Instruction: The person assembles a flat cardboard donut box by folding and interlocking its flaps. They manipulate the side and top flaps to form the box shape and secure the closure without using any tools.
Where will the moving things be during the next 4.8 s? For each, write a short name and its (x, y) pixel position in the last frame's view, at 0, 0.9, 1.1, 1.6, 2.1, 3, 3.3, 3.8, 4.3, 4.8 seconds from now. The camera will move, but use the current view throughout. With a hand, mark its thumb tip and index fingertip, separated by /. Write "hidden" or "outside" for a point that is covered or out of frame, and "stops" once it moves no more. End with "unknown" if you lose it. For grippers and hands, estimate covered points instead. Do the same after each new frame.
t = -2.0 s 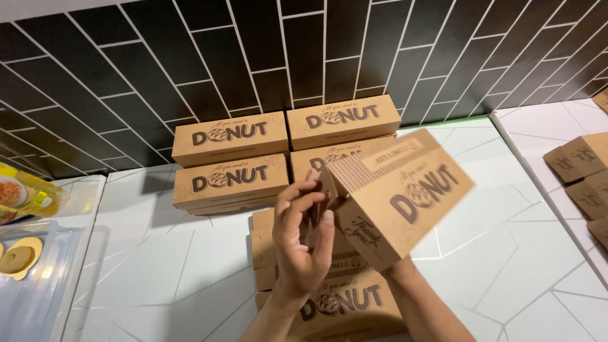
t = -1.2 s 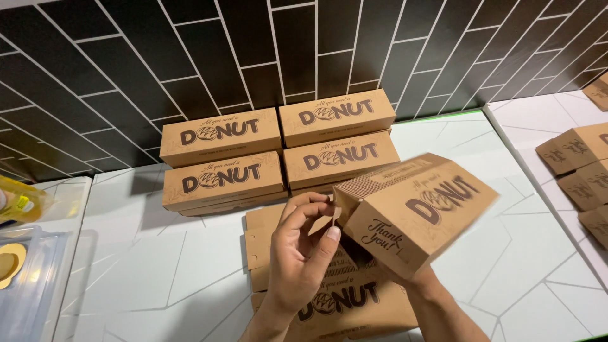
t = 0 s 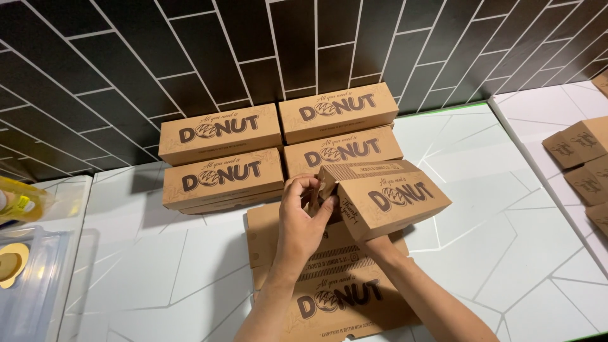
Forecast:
brown cardboard donut box: (380, 198) (399, 195) stops
left hand: (333, 198)/(318, 187) (346, 200)/(339, 190) (336, 195)/(336, 190) (341, 195)/(338, 190) (343, 196)/(338, 191) (331, 194)/(329, 193) (333, 197)/(331, 196) (336, 198)/(338, 192) (342, 196)/(342, 189) (340, 201)/(352, 186)
right hand: (339, 243)/(332, 224) (350, 187)/(349, 188) (341, 192)/(343, 188) (337, 192)/(342, 185) (335, 192)/(344, 187) (330, 194)/(333, 198) (327, 196)/(332, 193) (339, 199)/(338, 187) (350, 192)/(346, 183) (342, 193)/(346, 180)

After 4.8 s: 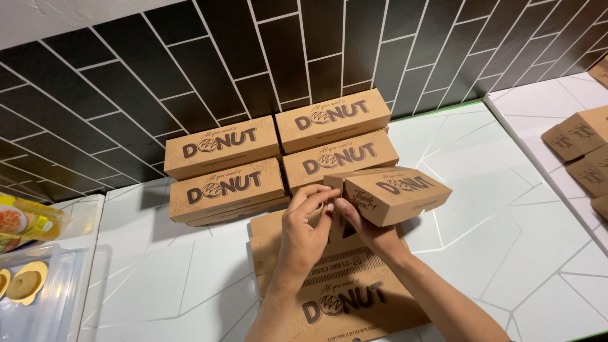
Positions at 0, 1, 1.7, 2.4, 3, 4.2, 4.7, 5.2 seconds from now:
brown cardboard donut box: (382, 198) (373, 220) (370, 221) (369, 223) (373, 217) (372, 221) (377, 222) (396, 218)
left hand: (328, 207)/(338, 191) (346, 228)/(359, 203) (343, 226)/(350, 197) (345, 233)/(350, 193) (353, 241)/(358, 198) (356, 243)/(361, 201) (344, 212)/(348, 197) (345, 209)/(355, 194)
right hand: (331, 198)/(336, 186) (347, 227)/(358, 238) (352, 220)/(361, 238) (348, 221)/(358, 235) (353, 218)/(358, 221) (353, 222)/(355, 219) (344, 225)/(354, 230) (350, 216)/(356, 228)

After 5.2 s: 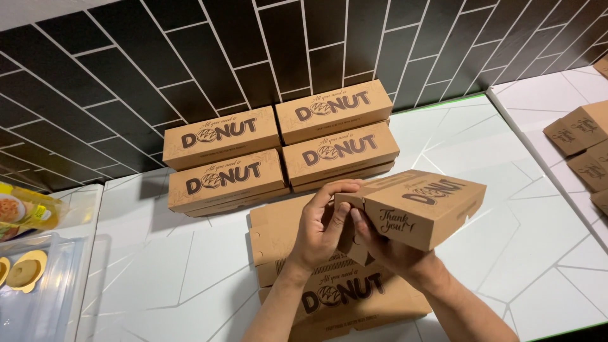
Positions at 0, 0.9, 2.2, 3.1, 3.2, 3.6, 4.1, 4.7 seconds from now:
brown cardboard donut box: (399, 211) (382, 194) (372, 190) (385, 188) (385, 188) (385, 188) (389, 185) (389, 192)
left hand: (347, 202)/(358, 187) (355, 209)/(355, 182) (348, 202)/(336, 202) (340, 207)/(340, 201) (339, 206)/(341, 201) (340, 206)/(343, 200) (349, 210)/(346, 199) (343, 208)/(339, 206)
right hand: (351, 209)/(358, 221) (359, 190)/(360, 207) (353, 212)/(342, 200) (357, 201)/(357, 189) (357, 200)/(358, 185) (357, 204)/(354, 193) (359, 199)/(358, 189) (357, 195)/(355, 185)

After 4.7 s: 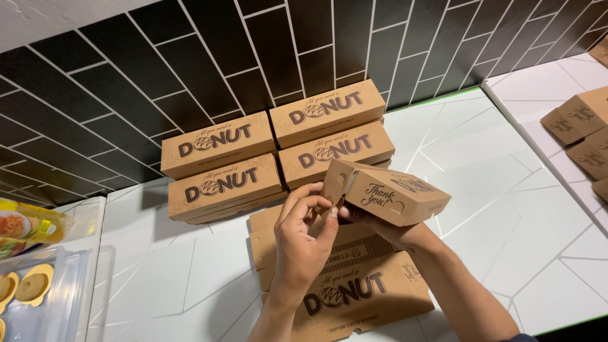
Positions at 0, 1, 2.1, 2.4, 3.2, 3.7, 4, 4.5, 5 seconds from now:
brown cardboard donut box: (380, 193) (377, 194) (376, 194) (375, 192) (374, 193) (377, 193) (378, 194) (362, 188) (355, 197)
left hand: (334, 211)/(331, 209) (332, 216)/(329, 208) (325, 215)/(331, 210) (328, 213)/(332, 206) (333, 215)/(337, 208) (339, 215)/(336, 205) (339, 214)/(333, 201) (334, 211)/(324, 198) (344, 230)/(312, 185)
right hand: (349, 197)/(347, 187) (345, 207)/(342, 196) (341, 212)/(336, 203) (342, 209)/(337, 199) (368, 198)/(364, 189) (347, 210)/(342, 192) (348, 213)/(343, 193) (351, 213)/(346, 209) (350, 235)/(346, 242)

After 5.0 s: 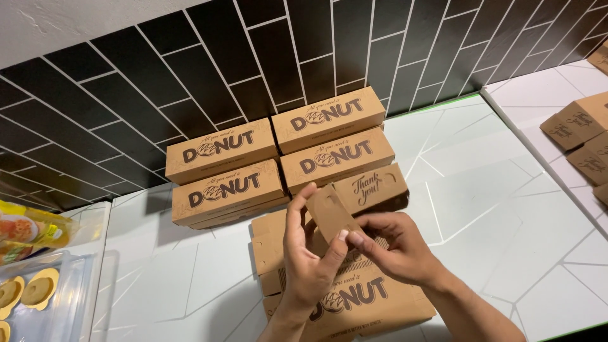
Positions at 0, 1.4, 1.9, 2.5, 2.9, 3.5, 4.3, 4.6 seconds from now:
brown cardboard donut box: (355, 199) (364, 191) (358, 193) (360, 191) (356, 201) (364, 193) stops
left hand: (345, 232)/(314, 187) (351, 222)/(333, 185) (349, 218)/(331, 183) (361, 229)/(333, 179) (330, 204)/(328, 189) (326, 195)/(324, 186) (351, 211)/(334, 176) (334, 198)/(323, 177)
right hand: (351, 236)/(347, 244) (360, 217)/(361, 236) (360, 211)/(373, 236) (363, 206)/(364, 234) (333, 237)/(345, 251) (339, 228)/(343, 231) (346, 204)/(355, 235) (346, 214)/(349, 233)

